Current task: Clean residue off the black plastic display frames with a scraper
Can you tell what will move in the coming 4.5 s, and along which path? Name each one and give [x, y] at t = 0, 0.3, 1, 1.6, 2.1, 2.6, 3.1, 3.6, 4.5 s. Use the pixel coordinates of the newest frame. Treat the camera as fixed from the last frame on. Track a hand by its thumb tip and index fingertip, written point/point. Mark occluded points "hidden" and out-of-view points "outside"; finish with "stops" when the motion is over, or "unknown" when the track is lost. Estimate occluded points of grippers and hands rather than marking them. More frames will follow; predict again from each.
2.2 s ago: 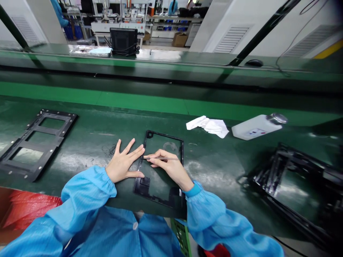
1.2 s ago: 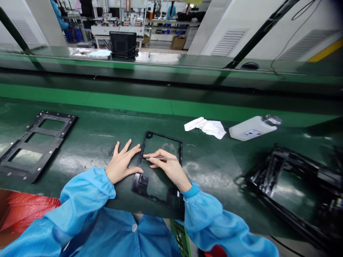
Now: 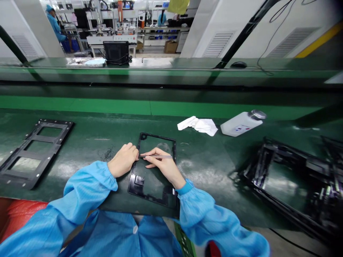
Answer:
black plastic display frame: [154, 169] [154, 169] [154, 169] [153, 169] [154, 167] [150, 158] [143, 151] [149, 148] [143, 152]
thin metal scraper: [156, 157] [157, 157] [158, 156] [158, 156] [165, 151] [223, 148] [175, 150] [183, 146] [182, 148]
left hand: [138, 156]/[137, 160] [137, 159]/[134, 162] [107, 144]/[107, 141] [137, 163]/[136, 149] [138, 159]/[139, 147] [132, 150]/[130, 140] [124, 146]/[123, 136] [109, 138]/[108, 141] [126, 146]/[128, 145]
right hand: [147, 156]/[147, 157] [146, 156]/[147, 157] [147, 155]/[148, 156] [148, 155]/[148, 155] [158, 151]/[157, 152] [214, 145]/[214, 143] [163, 148]/[158, 151] [170, 145]/[165, 148] [170, 144]/[159, 145]

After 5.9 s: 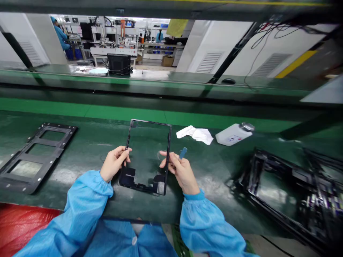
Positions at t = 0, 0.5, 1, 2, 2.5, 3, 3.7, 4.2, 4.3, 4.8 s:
black plastic display frame: [147, 156] [148, 156] [152, 155] [152, 155] [152, 155] [153, 156] [174, 124] [148, 133] [148, 129] [173, 137]
thin metal scraper: [181, 156] [181, 155] [185, 156] [186, 154] [186, 154] [186, 154] [198, 149] [201, 154] [201, 155] [205, 160]
left hand: [130, 150]/[132, 150] [125, 145]/[131, 148] [124, 147]/[122, 143] [131, 151]/[133, 149] [130, 150]/[132, 149] [132, 152]/[132, 150] [116, 142]/[120, 138] [97, 142]/[96, 137] [96, 142]/[97, 138] [124, 154]/[132, 147]
right hand: [170, 152]/[160, 152] [169, 152]/[161, 153] [171, 152]/[166, 155] [173, 151]/[168, 154] [173, 150]/[168, 154] [174, 150]/[167, 153] [183, 144]/[179, 141] [178, 136]/[171, 129] [175, 136]/[170, 131] [190, 153]/[184, 151]

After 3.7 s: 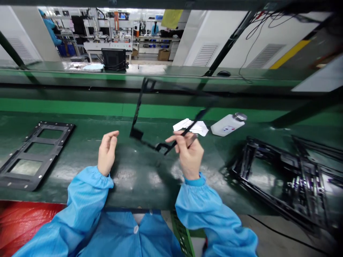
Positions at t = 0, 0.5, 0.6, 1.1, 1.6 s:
black plastic display frame: [170, 116] [145, 126] [145, 123] [169, 129] [153, 131]
thin metal scraper: [193, 139] [196, 144] [196, 144] [199, 149] [183, 156]
left hand: [115, 137]/[118, 133] [96, 137]/[95, 132] [94, 137]/[95, 134] [122, 148]/[131, 141] [125, 146]/[125, 139]
right hand: [179, 135]/[175, 132] [174, 128]/[167, 122] [172, 128]/[167, 123] [185, 143]/[181, 142] [175, 155]/[165, 150]

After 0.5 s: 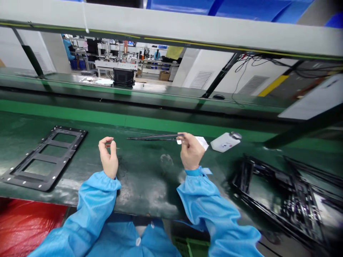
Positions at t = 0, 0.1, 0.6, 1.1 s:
black plastic display frame: [155, 137] [155, 134] [178, 141] [163, 141]
thin metal scraper: [201, 155] [202, 156] [205, 160] [190, 166]
left hand: [113, 143]/[111, 138] [112, 143]/[112, 140] [138, 153]/[143, 148] [139, 153]/[137, 147]
right hand: [181, 140]/[175, 134] [179, 140]/[175, 136] [192, 154]/[187, 153] [183, 164]/[173, 160]

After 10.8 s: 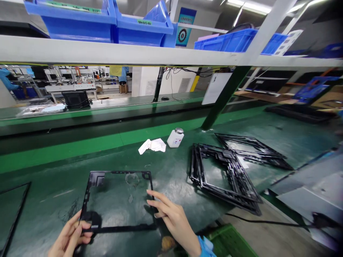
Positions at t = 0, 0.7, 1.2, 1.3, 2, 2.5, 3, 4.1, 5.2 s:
black plastic display frame: [119, 201] [129, 197] [129, 200] [129, 204] [127, 219] [126, 212] [126, 212] stops
thin metal scraper: hidden hidden hidden hidden [143, 176] [122, 192] hidden [111, 182] [110, 181]
right hand: [166, 211]/[148, 204] [160, 201]/[152, 196] [159, 198]/[154, 191] [165, 195]/[160, 189] [142, 165]/[139, 181] [118, 195]/[115, 194] [117, 200]/[116, 205] [114, 182]/[114, 185] [113, 180]/[115, 183]

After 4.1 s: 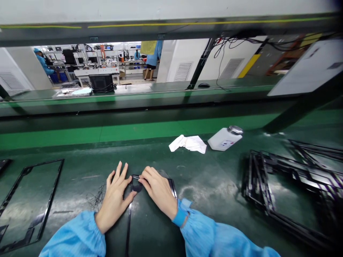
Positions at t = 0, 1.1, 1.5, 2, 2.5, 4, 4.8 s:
black plastic display frame: [154, 217] [155, 220] [153, 217] [150, 218] [147, 218] stops
thin metal scraper: [137, 177] [137, 177] [140, 176] [144, 174] [142, 175] [145, 173] [143, 176]

